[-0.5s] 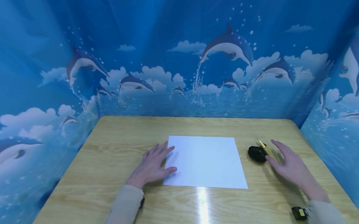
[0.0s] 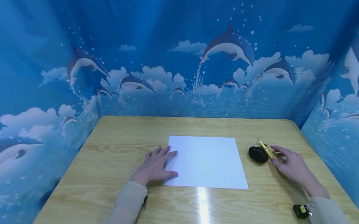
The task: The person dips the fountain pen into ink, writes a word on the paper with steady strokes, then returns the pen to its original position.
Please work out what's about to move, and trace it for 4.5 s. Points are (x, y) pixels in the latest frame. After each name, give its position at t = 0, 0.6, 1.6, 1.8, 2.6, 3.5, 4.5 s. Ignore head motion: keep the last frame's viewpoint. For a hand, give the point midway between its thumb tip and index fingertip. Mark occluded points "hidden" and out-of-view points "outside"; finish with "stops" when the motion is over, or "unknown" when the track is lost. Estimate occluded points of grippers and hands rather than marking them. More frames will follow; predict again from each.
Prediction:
yellow fountain pen: (268, 151) (266, 150) (272, 151) (272, 149) (274, 148) (277, 148) (278, 151)
right hand: (271, 153) (270, 155) (273, 150) (273, 150) (274, 149) (276, 147) (271, 147)

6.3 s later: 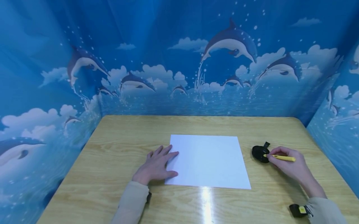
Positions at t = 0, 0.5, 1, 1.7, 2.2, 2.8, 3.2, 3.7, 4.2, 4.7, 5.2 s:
yellow fountain pen: (280, 157) (280, 157) (280, 153) (269, 150) (256, 148) (242, 148) (231, 148) (219, 146) (209, 145) (198, 144) (192, 144)
right hand: (268, 155) (269, 154) (267, 148) (255, 146) (243, 145) (228, 146) (220, 146) (208, 145) (200, 146) (189, 145) (183, 146)

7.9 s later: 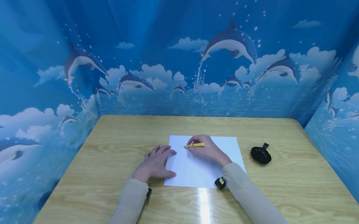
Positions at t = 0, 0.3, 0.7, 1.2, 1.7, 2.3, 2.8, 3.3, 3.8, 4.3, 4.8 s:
yellow fountain pen: (195, 146) (196, 145) (198, 145) (199, 145) (201, 146) (203, 146) (205, 146) (207, 146) (208, 146) (211, 146) (212, 147)
right hand: (187, 147) (189, 147) (190, 147) (191, 148) (193, 148) (195, 148) (197, 148) (199, 148) (200, 148) (203, 148) (205, 149)

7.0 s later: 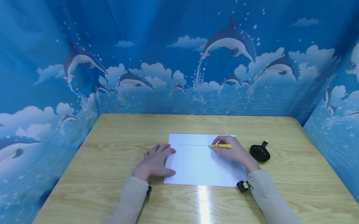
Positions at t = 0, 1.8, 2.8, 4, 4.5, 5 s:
yellow fountain pen: (220, 146) (230, 147) (233, 147) (237, 147) (230, 141) (218, 138)
right hand: (213, 147) (222, 148) (226, 148) (229, 147) (220, 140) (209, 137)

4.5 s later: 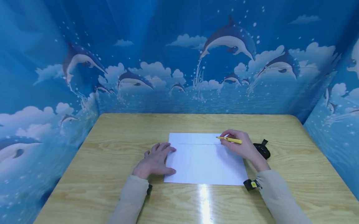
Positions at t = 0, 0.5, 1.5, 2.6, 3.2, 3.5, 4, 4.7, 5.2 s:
yellow fountain pen: (230, 139) (218, 136) (215, 135) (215, 136) (215, 138) (215, 140) (216, 141) (216, 143) (216, 144)
right hand: (220, 139) (209, 136) (207, 135) (207, 137) (208, 139) (207, 141) (208, 143) (207, 144) (208, 146)

